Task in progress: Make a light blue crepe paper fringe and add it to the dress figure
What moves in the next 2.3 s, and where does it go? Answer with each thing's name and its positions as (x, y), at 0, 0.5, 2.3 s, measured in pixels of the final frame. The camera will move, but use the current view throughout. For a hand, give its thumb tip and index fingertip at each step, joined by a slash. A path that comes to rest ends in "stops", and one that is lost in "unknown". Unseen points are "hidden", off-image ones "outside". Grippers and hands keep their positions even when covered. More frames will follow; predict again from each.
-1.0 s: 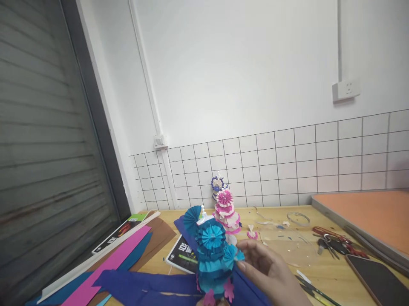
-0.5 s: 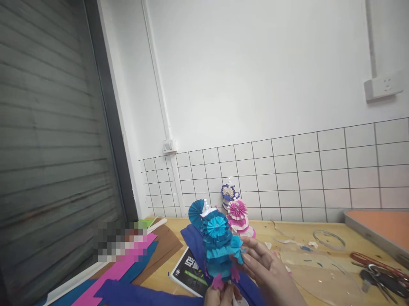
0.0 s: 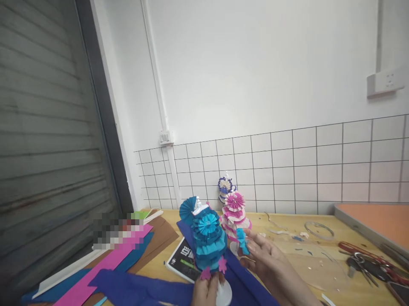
teal crepe paper dress figure: (208, 241) (199, 243) (223, 259)
light blue crepe paper fringe: (242, 241) (235, 247) (251, 304)
left hand: (216, 272)/(220, 279) (205, 267)/(209, 267) unknown
right hand: (248, 242)/(242, 230) (240, 247)/(236, 237) outside/(250, 295)

